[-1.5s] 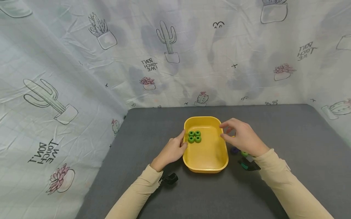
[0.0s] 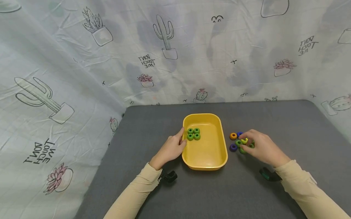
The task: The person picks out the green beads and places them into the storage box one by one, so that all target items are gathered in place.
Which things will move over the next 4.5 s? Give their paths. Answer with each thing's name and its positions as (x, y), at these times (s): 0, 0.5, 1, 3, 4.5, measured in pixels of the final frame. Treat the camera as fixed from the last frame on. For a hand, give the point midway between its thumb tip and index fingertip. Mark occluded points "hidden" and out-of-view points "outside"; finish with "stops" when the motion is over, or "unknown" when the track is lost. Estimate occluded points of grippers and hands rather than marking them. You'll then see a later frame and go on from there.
green ring bead: (242, 150) (244, 149) (244, 149) (240, 144) (218, 131)
right hand: (240, 145) (240, 150) (241, 152) (238, 147) (215, 134)

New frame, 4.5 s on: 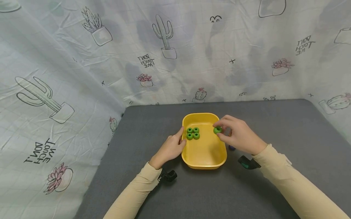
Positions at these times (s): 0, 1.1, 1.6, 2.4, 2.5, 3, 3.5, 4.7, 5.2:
green ring bead: (217, 130) (194, 131) (190, 137) (190, 139) (190, 139) (191, 142) stops
right hand: (215, 133) (190, 134) (188, 140) (187, 142) (187, 142) (191, 133) (202, 132) (234, 136) (243, 141)

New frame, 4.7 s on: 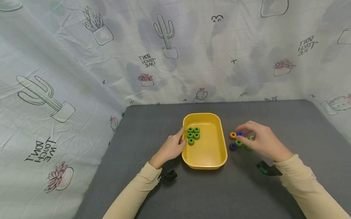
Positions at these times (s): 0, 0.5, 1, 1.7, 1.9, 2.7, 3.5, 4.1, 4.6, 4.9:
green ring bead: (249, 147) (249, 147) (249, 147) (249, 146) (248, 148) (246, 149) (239, 139) (219, 132) (205, 131) (199, 131)
right hand: (235, 137) (244, 141) (246, 146) (247, 149) (246, 150) (243, 151) (235, 141) (217, 135) (203, 133) (197, 134)

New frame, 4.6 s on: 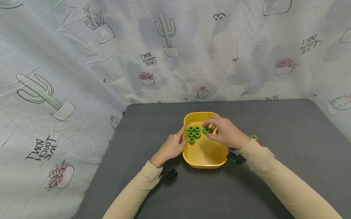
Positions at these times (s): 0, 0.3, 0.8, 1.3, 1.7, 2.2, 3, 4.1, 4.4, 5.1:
green ring bead: (206, 130) (200, 131) (198, 134) (197, 137) (197, 138) (197, 138) (198, 141) stops
right hand: (204, 133) (198, 133) (195, 137) (194, 140) (194, 141) (194, 140) (207, 133) (244, 131) (250, 132) (252, 139)

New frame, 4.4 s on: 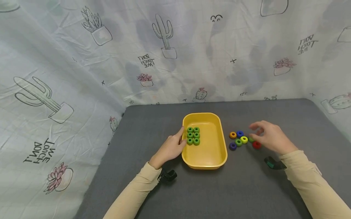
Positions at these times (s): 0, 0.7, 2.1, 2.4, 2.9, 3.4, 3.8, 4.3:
green ring bead: (252, 139) (252, 139) (251, 133) (244, 134) (226, 133) (208, 135) (197, 137) (191, 143)
right hand: (249, 133) (251, 139) (248, 135) (241, 136) (223, 135) (205, 138) (196, 140) (189, 146)

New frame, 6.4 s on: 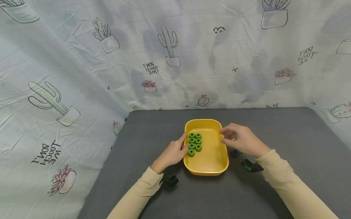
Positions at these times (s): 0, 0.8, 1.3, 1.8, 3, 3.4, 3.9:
green ring bead: (240, 150) (240, 150) (240, 149) (242, 155) (236, 142) (219, 140) (207, 140)
right hand: (220, 139) (237, 149) (236, 153) (239, 157) (234, 144) (218, 142) (204, 142)

